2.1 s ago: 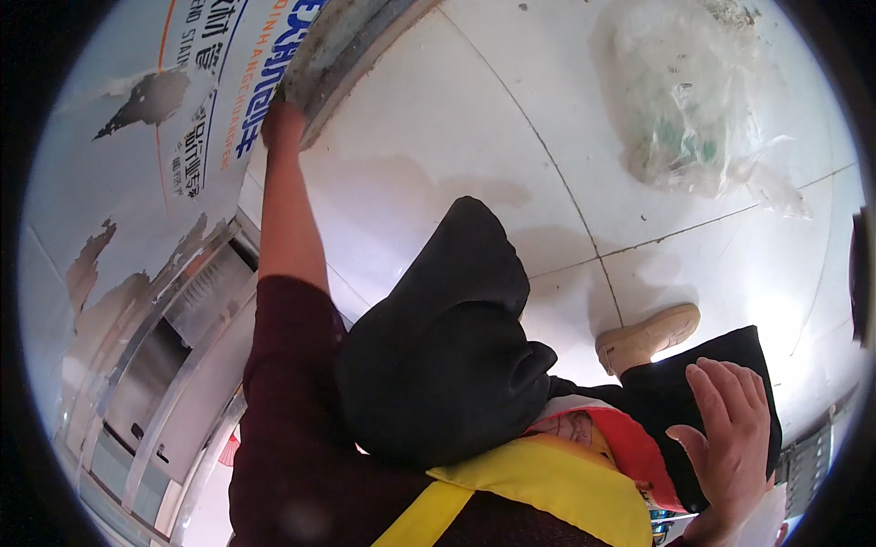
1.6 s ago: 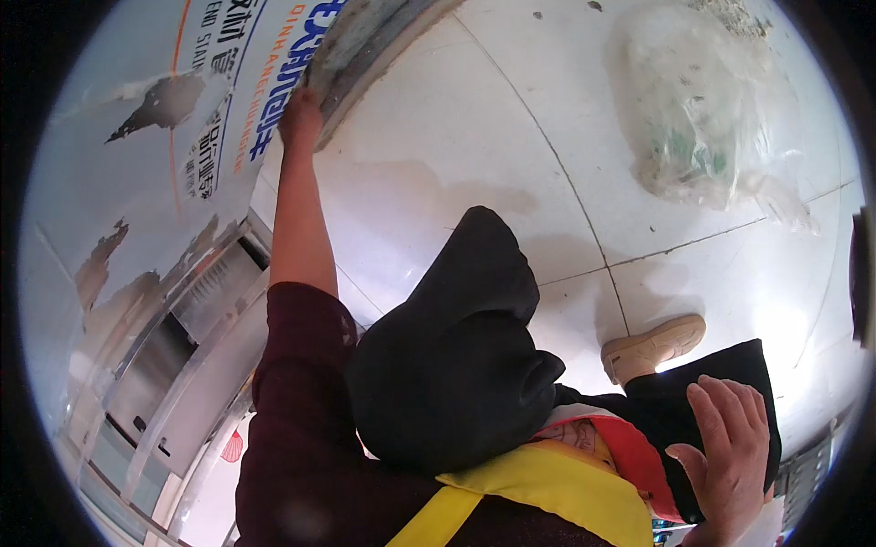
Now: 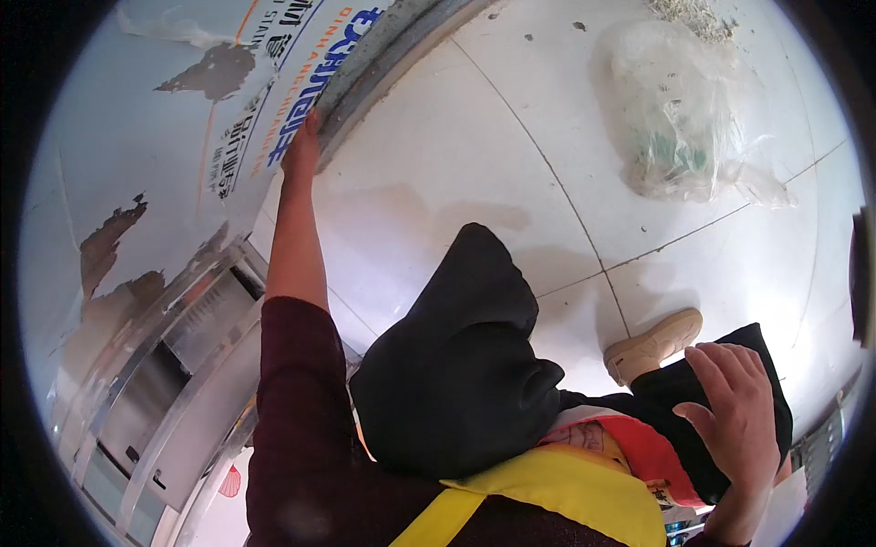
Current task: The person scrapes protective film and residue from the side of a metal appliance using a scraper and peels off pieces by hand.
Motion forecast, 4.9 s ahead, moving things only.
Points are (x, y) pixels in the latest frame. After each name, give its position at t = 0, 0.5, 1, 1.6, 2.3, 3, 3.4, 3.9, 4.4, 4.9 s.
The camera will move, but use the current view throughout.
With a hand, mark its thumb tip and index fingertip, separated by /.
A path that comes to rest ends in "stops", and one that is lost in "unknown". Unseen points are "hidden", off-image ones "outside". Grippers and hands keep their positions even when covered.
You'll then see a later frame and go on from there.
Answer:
metal scraper with wooden handle: (315, 108) (339, 69) (346, 59) (363, 33) outside outside outside outside hidden hidden
left hand: (314, 113)/(310, 97) (338, 82)/(335, 66) (347, 69)/(346, 53) (363, 43)/(363, 27) outside outside (429, 2)/outside outside outside outside
right hand: (683, 408)/(702, 351) (688, 408)/(708, 349) (689, 411)/(709, 353) (693, 412)/(717, 364) (704, 408)/(727, 358) (705, 425)/(729, 367) (705, 420)/(729, 361) (707, 425)/(730, 369) (658, 454)/(685, 415) unknown

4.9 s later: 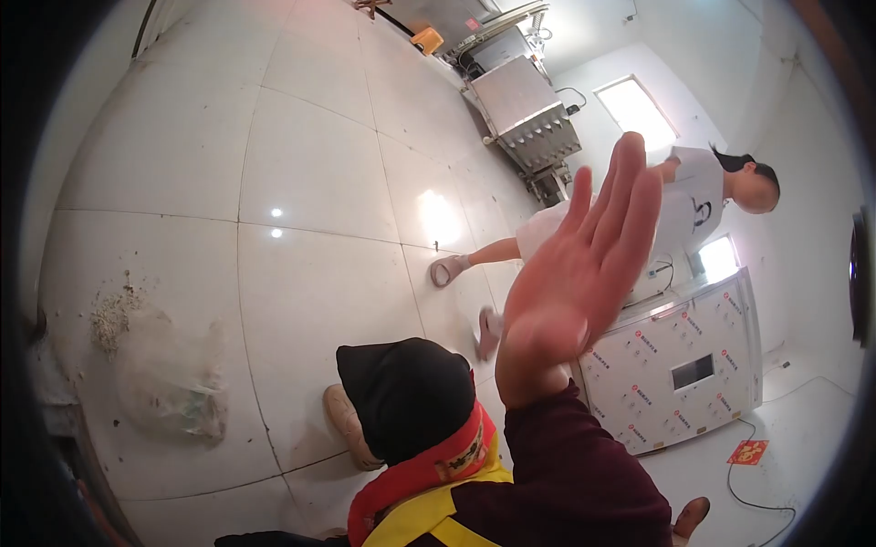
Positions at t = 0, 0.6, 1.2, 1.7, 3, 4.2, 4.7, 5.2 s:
metal scraper with wooden handle: hidden (78, 451) hidden hidden hidden (86, 475) hidden hidden
right hand: (468, 364)/(607, 164) (311, 485)/(258, 457) (292, 475)/(253, 442) (289, 473)/(252, 439) (300, 479)/(263, 447) (311, 482)/(272, 449) (299, 483)/(264, 449) (301, 479)/(266, 445)

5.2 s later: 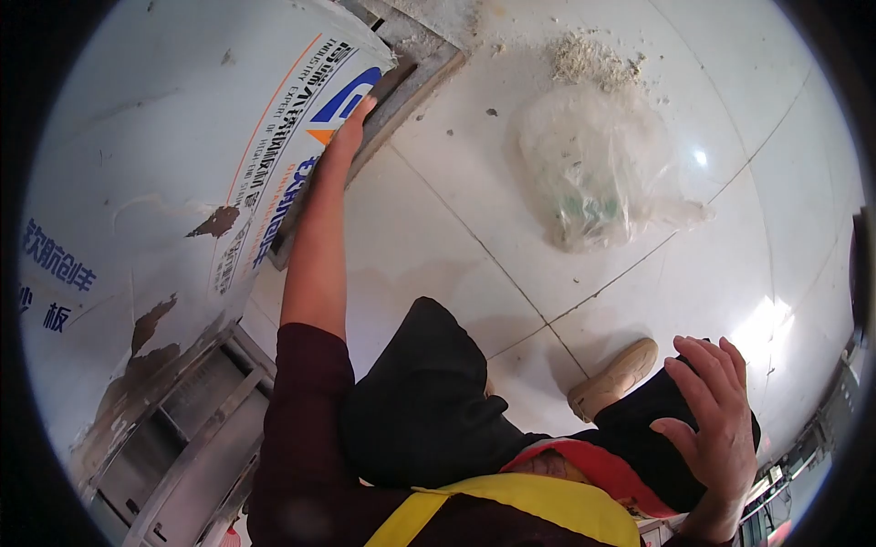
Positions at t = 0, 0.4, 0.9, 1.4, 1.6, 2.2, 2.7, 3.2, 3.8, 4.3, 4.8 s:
metal scraper with wooden handle: (376, 93) (368, 96) (387, 74) (409, 80) (368, 142) (358, 227) (723, 23) (752, 36) (677, 29) (703, 62) (623, 97)
left hand: (377, 102)/(364, 87) (369, 101)/(355, 86) (394, 80)/(379, 70) (409, 99)/(397, 84) (372, 156)/(361, 141) (357, 246)/(359, 240) (737, 44)/(715, 22) (762, 51)/(750, 46) (683, 41)/(667, 26) (713, 80)/(692, 57) (629, 108)/(613, 85)
right hand: (653, 423)/(680, 367) (660, 427)/(687, 368) (658, 428)/(685, 370) (646, 436)/(677, 374) (642, 443)/(669, 379) (643, 443)/(660, 388) (634, 431)/(654, 374) unknown

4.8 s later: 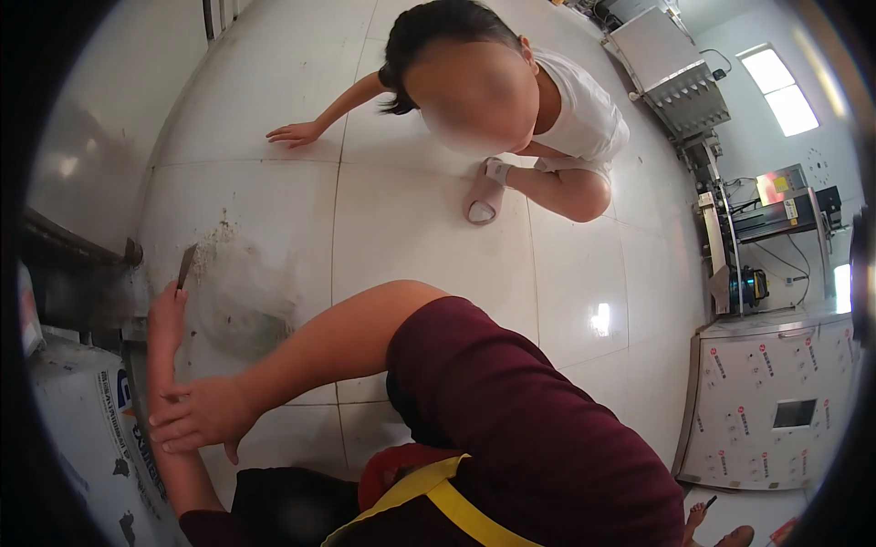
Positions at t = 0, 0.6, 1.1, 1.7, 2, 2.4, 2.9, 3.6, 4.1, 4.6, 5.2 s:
metal scraper with wooden handle: (179, 286) (181, 290) (184, 288) (185, 287) (186, 287) (185, 285) (174, 288) (206, 180) (233, 179) (191, 399) (156, 441)
left hand: (181, 289)/(176, 284) (183, 295)/(178, 293) (187, 293)/(183, 293) (188, 291)/(185, 293) (188, 291)/(186, 292) (187, 289)/(184, 292) (179, 291)/(178, 294) (195, 179)/(239, 162) (233, 183)/(250, 179) (206, 415)/(187, 391) (162, 446)/(153, 437)
right hand: (239, 462)/(173, 447) (237, 456)/(174, 445) (235, 449)/(174, 439) (234, 446)/(173, 436) (234, 443)/(173, 434) (233, 449)/(173, 430) (406, 247)/(288, 324) (345, 118)/(305, 122) (315, 145)/(273, 108) (311, 351)/(266, 329) (341, 456)/(331, 413)

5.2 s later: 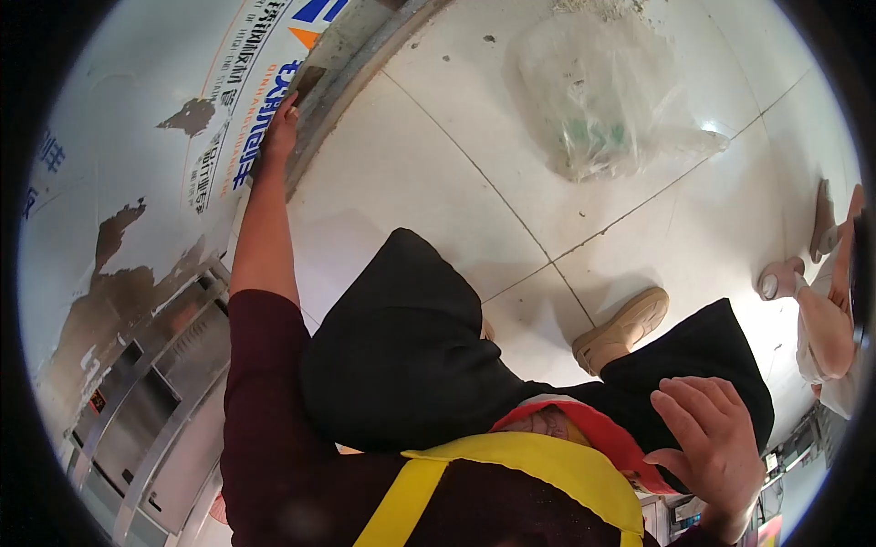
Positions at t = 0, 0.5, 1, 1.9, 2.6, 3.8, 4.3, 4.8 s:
metal scraper with wooden handle: (296, 98) (309, 70) (330, 47) (353, 13) outside (774, 93) (445, 89) (344, 47)
left hand: (298, 109)/(296, 92) (310, 79)/(311, 63) (329, 59)/(331, 41) (351, 16)/outside (428, 5)/outside (798, 89)/(769, 83) (437, 106)/(441, 70) (348, 48)/(343, 38)
right hand: (640, 466)/(671, 399) (656, 414)/(687, 345) (659, 395)/(688, 325) (672, 396)/(701, 329) unknown

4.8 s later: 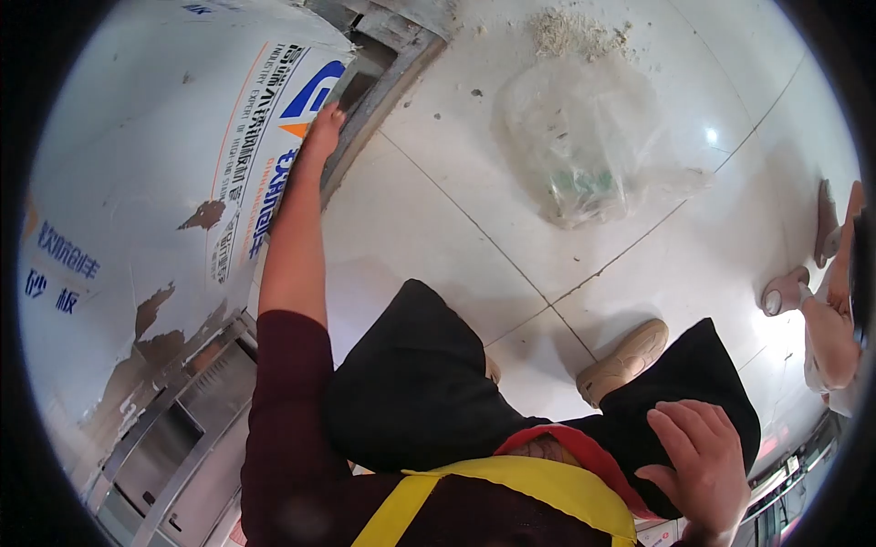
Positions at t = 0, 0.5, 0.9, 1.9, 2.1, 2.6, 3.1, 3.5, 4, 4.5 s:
metal scraper with wooden handle: (341, 107) (272, 235) (271, 231) (469, 117) (600, 77) (697, 110) (688, 91) (658, 64) (527, 103) (323, 191)
left hand: (344, 109)/(339, 97) (275, 233)/(266, 226) (271, 232)/(273, 241) (381, 139)/(371, 116) (616, 98)/(599, 49) (722, 115)/(684, 84) (714, 101)/(673, 65) (681, 72)/(645, 38) (520, 118)/(518, 69) (316, 195)/(320, 186)
right hand: (634, 477)/(662, 417) (656, 432)/(665, 381) (647, 445)/(669, 392) unknown

